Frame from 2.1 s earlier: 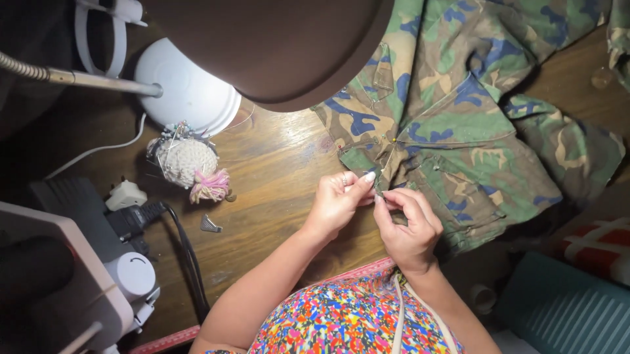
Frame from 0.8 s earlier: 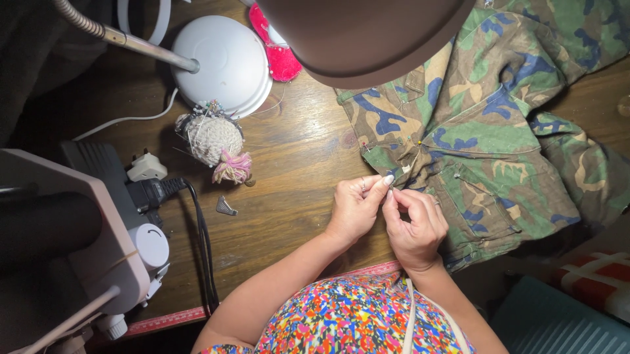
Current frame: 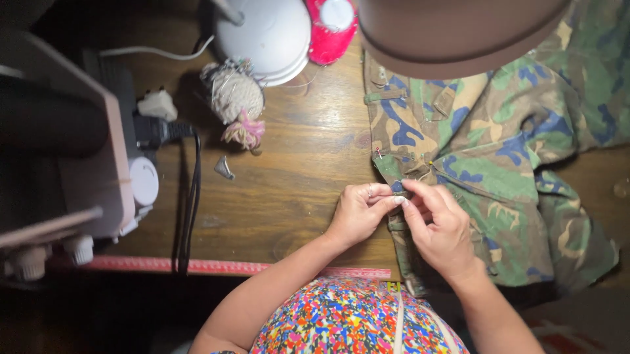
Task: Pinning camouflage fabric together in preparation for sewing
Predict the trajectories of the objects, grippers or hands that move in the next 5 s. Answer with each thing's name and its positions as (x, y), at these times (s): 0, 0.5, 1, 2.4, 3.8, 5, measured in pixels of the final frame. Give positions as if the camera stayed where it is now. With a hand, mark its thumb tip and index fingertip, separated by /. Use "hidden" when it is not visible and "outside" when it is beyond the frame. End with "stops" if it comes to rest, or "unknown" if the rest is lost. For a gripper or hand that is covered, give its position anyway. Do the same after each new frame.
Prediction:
camouflage trousers: (482, 157) (482, 150) (482, 150) (468, 126) (499, 149) (496, 139)
crocheted doll-head pincushion: (235, 100) (235, 100) (235, 100) (240, 108) (260, 98) (260, 98)
left hand: (399, 199)/(401, 191) (390, 189)/(394, 186) (396, 197)/(399, 191) (406, 195)/(402, 192) (399, 196)/(386, 208) (399, 199)/(400, 192)
right hand: (408, 199)/(411, 181) (405, 193)/(407, 194) (404, 189)/(408, 194) (247, 106)/(249, 78) (324, 84)/(334, 81) (406, 184)/(415, 188)

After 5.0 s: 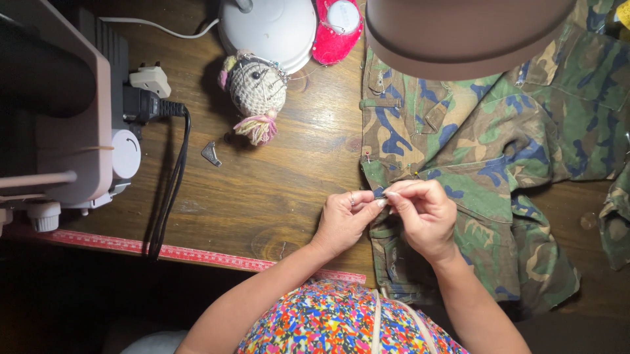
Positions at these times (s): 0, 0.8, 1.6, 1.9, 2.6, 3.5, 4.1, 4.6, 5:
blue-headed sewing pin: (385, 196) (378, 200) (375, 191) (372, 188) (371, 182) (371, 188) (382, 195) stops
left hand: (380, 206)/(382, 200) (377, 204)/(378, 201) (375, 200)/(376, 194) (374, 199)/(373, 192) (371, 202)/(372, 194) (370, 202)/(374, 193) (375, 206)/(371, 212) (381, 205)/(386, 198) (387, 208)/(397, 194)
right hand: (389, 191)/(397, 196) (382, 204)/(377, 204) (380, 187)/(383, 191) (380, 184)/(383, 184) (374, 181)/(376, 176) (376, 186)/(377, 186) (399, 195)/(400, 177) (402, 198)/(399, 180) (394, 205)/(393, 197)

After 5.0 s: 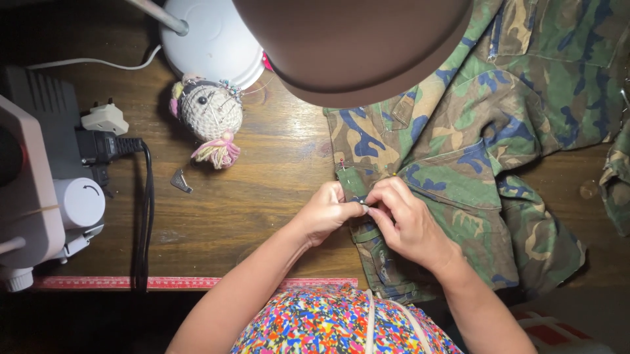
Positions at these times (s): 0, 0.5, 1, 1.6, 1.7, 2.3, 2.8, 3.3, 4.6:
camouflage trousers: (461, 146) (464, 144) (466, 142) (478, 137) (467, 125) (469, 144) (466, 134) (461, 134) (457, 145)
yellow-headed sewing pin: (395, 175) (395, 175) (395, 175) (398, 157) hidden hidden hidden hidden hidden
left hand: (367, 209)/(376, 194) (368, 190)/(364, 202) (379, 192)/(380, 184) (375, 204)/(375, 192) (374, 206)/(373, 197) (378, 194)/(376, 184) (380, 198)/(379, 188) (375, 206)/(363, 190) (356, 202)/(354, 197)
right hand: (371, 208)/(368, 201) (387, 199)/(382, 198) (386, 196)/(401, 176) (409, 150)/(412, 151) (443, 150)/(444, 153) (395, 303)/(395, 290) (386, 177)/(390, 176) (383, 178)/(397, 174) (363, 208)/(368, 200)

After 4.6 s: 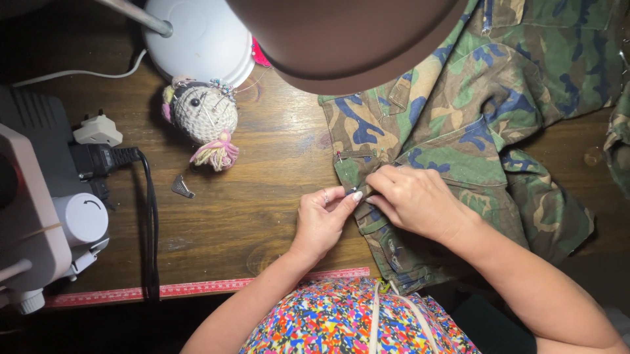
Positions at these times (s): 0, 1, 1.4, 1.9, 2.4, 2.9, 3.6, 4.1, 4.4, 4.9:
camouflage trousers: (461, 126) (461, 143) (465, 164) (457, 167) (456, 169) (454, 169) (456, 168) (458, 165) (458, 166) (460, 160)
left hand: (363, 193)/(360, 188) (362, 188)/(365, 189) (379, 214)/(377, 220) (389, 217)/(386, 217) (388, 223)/(384, 219) (393, 225)/(387, 223) (396, 219)/(388, 220) (403, 227)/(388, 237) (404, 232)/(398, 215) (407, 230)/(401, 213)
right hand: (370, 199)/(375, 190) (356, 219)/(385, 207) (406, 260)/(398, 257) (395, 249)/(396, 243) (384, 255)/(386, 259) (390, 237)/(383, 244) (382, 241)/(372, 255) (381, 241)/(368, 254) (380, 268)/(371, 270) (428, 243)/(437, 239)

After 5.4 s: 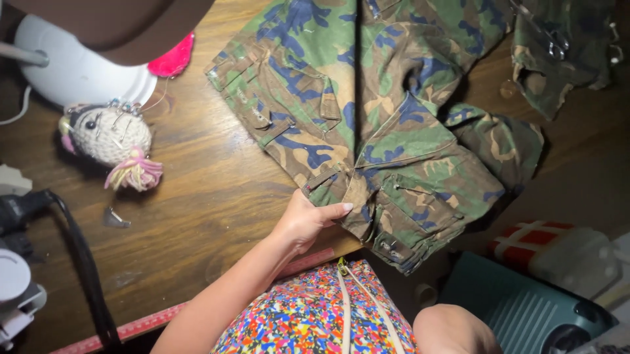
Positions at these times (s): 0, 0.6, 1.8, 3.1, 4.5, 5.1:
yellow-headed sewing pin: hidden (353, 186) (333, 188) hidden hidden (343, 192)
left hand: (355, 208)/(349, 188) (356, 208)/(349, 185) (350, 206)/(345, 183) (355, 216)/(352, 205) (336, 186)/(340, 185) (325, 218)/(331, 200)
right hand: (387, 205)/(395, 197) (355, 187)/(362, 184) (337, 189)/(338, 185) (344, 205)/(340, 198) (349, 230)/(351, 222) (356, 176)/(349, 173)

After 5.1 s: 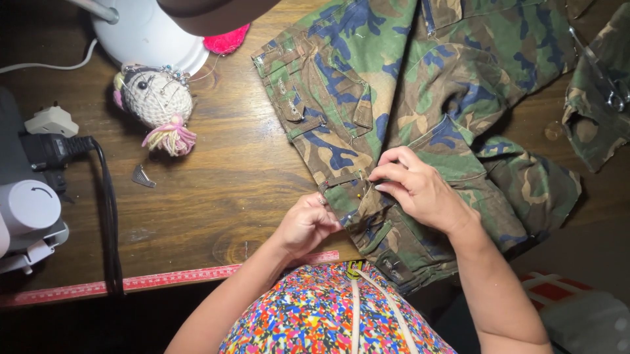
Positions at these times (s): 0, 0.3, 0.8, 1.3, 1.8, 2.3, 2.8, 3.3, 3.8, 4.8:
left hand: (337, 218)/(347, 201) (355, 199)/(358, 181) (372, 198)/(377, 180) (377, 209)/(385, 189) (350, 221)/(362, 196) (347, 196)/(353, 199) (332, 187)/(345, 194) (334, 172)/(350, 177) (360, 194)/(351, 177) (362, 207)/(349, 184)
right hand: (378, 182)/(371, 177) (379, 183)/(375, 182) (379, 191)/(387, 191) (384, 198)/(385, 206) (372, 178)/(372, 175) (401, 187)/(399, 194) (406, 273)/(396, 275) (372, 184)/(361, 181) (373, 183)/(368, 175) (365, 188)/(362, 180)

